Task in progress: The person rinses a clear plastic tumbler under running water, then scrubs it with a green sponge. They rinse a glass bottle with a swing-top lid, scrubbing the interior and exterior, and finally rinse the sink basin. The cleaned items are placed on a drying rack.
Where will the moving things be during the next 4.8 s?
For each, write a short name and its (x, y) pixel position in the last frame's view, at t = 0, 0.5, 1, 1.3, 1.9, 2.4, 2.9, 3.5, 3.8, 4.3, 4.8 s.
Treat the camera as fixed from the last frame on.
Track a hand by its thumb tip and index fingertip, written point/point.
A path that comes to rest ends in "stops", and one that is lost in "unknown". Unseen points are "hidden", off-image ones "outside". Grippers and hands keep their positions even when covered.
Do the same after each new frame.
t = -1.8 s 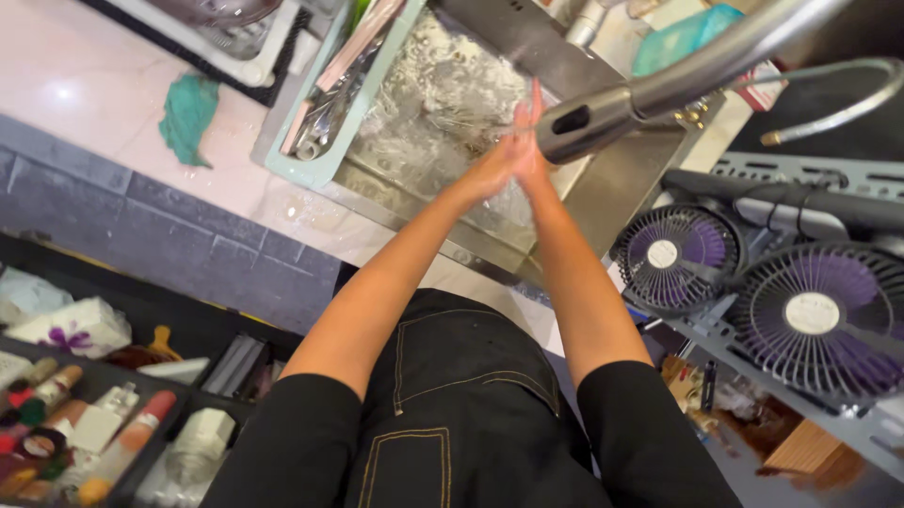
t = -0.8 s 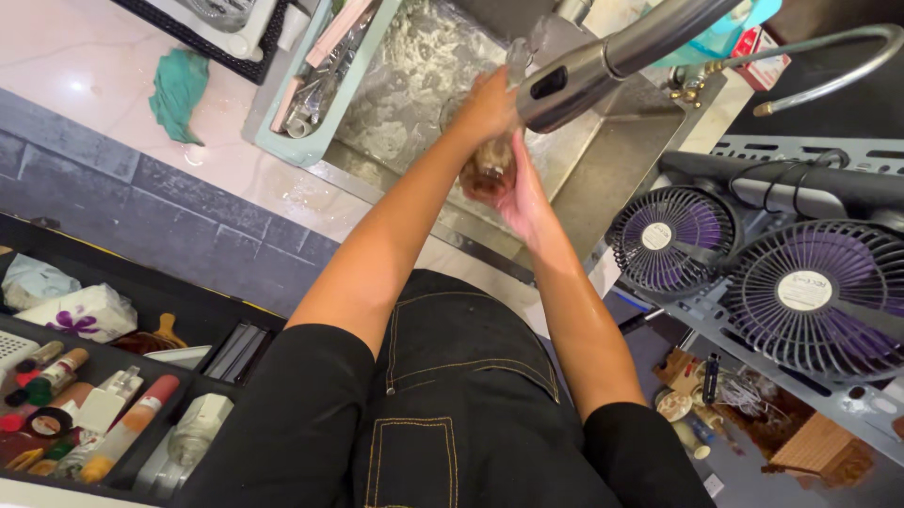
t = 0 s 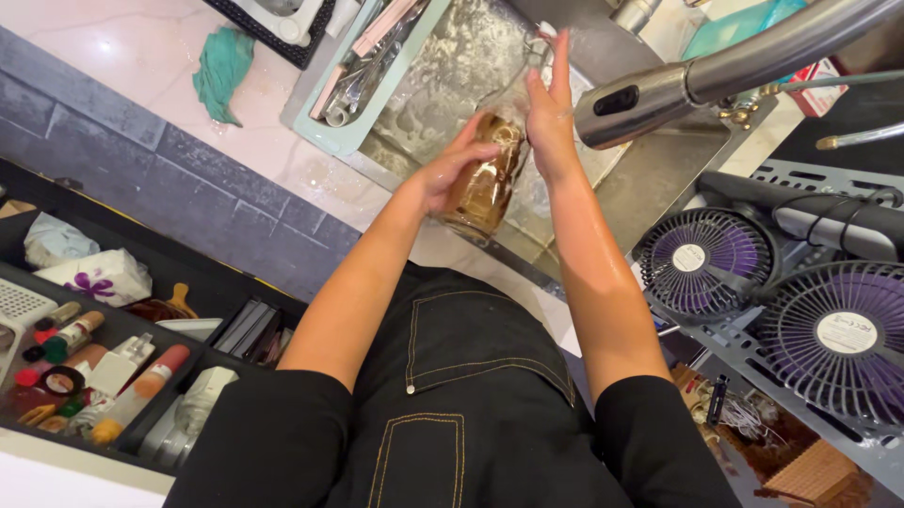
glass swing-top bottle: (492, 158) (519, 142) (546, 122) (512, 132) (488, 139) (507, 145) (522, 128) (525, 127) stops
left hand: (493, 146)/(498, 114) (521, 98)/(529, 90) (536, 153)/(544, 99) (522, 154)/(520, 112) (508, 150)/(502, 120) (526, 158)/(522, 129) (533, 137)/(528, 113) (523, 139)/(528, 107) stops
right hand: (532, 72)/(560, 33) (578, 71)/(563, 58) (531, 125)/(536, 100) (530, 155)/(547, 105) (555, 173)/(557, 146) (548, 181)/(540, 182) (523, 142)/(560, 103) (524, 135)/(544, 105) (528, 134)/(545, 101) stops

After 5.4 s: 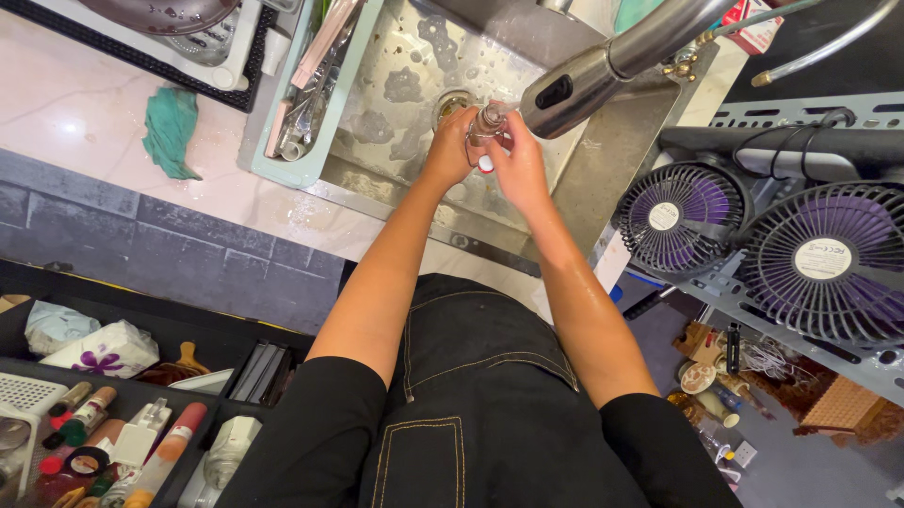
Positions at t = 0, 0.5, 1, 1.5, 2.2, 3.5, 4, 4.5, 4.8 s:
glass swing-top bottle: (484, 128) (484, 128) (482, 129) (479, 130) (472, 134) (480, 133) (468, 123) (469, 136) (464, 129)
right hand: (489, 137)/(492, 98) (492, 140)/(493, 114) (496, 141)/(496, 108) (518, 152)/(516, 130) outside/(551, 496) outside outside outside outside/(533, 505)

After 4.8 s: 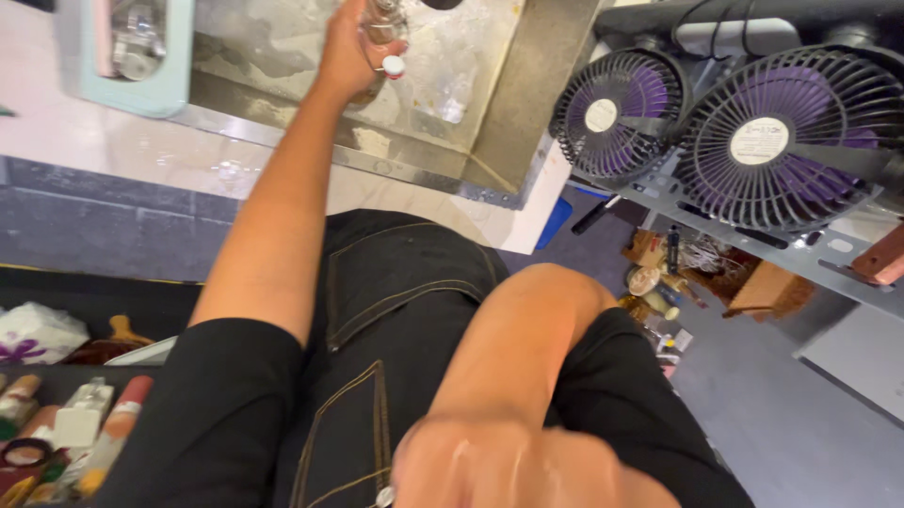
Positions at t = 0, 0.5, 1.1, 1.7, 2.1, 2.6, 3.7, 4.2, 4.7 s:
glass swing-top bottle: (379, 35) (403, 90) (397, 37) (400, 33) (403, 35) (408, 36) (392, 54) stops
left hand: (403, 52)/(387, 18) (415, 96)/(405, 63) (420, 47)/(407, 8) (420, 43)/outside (423, 49)/outside (424, 54)/(415, 3) (399, 54)/(396, 2) (401, 38)/(394, 11) (394, 37)/(393, 3)
right hand: outside/(439, 476) (408, 88)/(393, 88) (409, 13)/outside (388, 18)/outside (390, 21)/outside (396, 26)/outside (394, 23)/outside (393, 21)/outside (424, 16)/outside

